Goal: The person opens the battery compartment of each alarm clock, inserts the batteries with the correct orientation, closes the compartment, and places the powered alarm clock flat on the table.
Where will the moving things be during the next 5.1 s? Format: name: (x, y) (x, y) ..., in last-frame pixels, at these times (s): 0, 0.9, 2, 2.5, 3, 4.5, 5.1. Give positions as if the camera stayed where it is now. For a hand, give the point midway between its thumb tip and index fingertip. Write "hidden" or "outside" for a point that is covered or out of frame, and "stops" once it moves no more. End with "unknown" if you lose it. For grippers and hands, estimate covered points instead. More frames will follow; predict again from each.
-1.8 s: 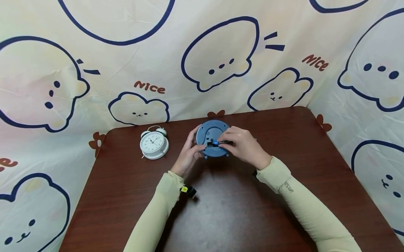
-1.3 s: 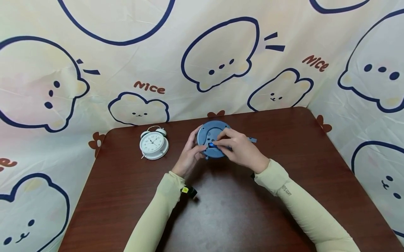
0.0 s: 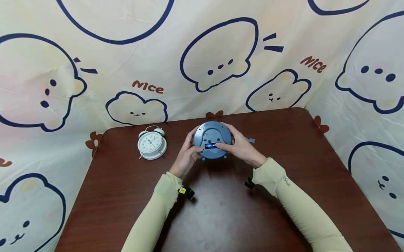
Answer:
blue battery cover: (251, 140) (251, 140) (251, 140) (251, 140) (247, 139) (242, 130) (238, 130)
right hand: (215, 133) (214, 136) (216, 136) (229, 121) (241, 135) (239, 132) (236, 132)

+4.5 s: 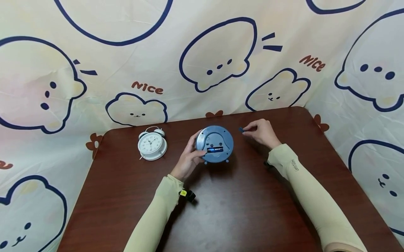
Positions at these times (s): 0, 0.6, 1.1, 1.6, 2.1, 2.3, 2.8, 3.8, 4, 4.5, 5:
blue battery cover: (242, 130) (238, 130) (236, 135) (228, 143) (215, 149) (214, 149) (214, 148) (213, 148) stops
right hand: (239, 132) (236, 132) (234, 137) (226, 146) (216, 153) (215, 152) (215, 151) (214, 151) (213, 151) (214, 152) (211, 156)

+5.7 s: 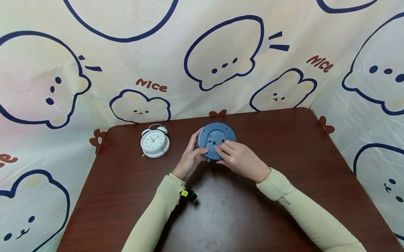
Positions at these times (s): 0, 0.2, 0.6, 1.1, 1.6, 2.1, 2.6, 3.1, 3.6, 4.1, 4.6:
blue battery cover: (213, 148) (213, 148) (213, 148) (216, 150) (218, 152) (217, 152) (221, 154) hidden hidden hidden hidden
left hand: (201, 137) (201, 137) (201, 137) (202, 136) (204, 138) (200, 137) (202, 141) (205, 141) (208, 142) (205, 142) (203, 143)
right hand: (212, 156) (212, 156) (212, 156) (210, 146) (209, 144) (209, 142) (209, 147) (206, 151) (208, 149) (209, 146) (214, 143)

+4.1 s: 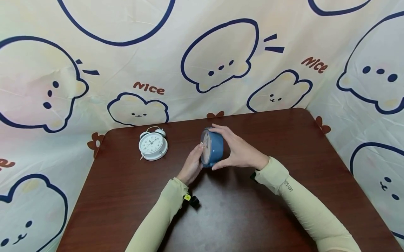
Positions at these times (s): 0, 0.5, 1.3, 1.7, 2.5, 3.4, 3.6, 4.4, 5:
blue round alarm clock: (212, 148) (213, 146) (212, 144) (211, 141) (192, 135) (186, 140) (185, 140) (181, 137) (180, 137)
left hand: (202, 143) (200, 145) (196, 143) (198, 143) (179, 142) (174, 144) (173, 145) (169, 142) (168, 142)
right hand: (207, 147) (211, 144) (214, 143) (213, 140) (194, 133) (186, 137) (185, 137) (181, 135) (181, 135)

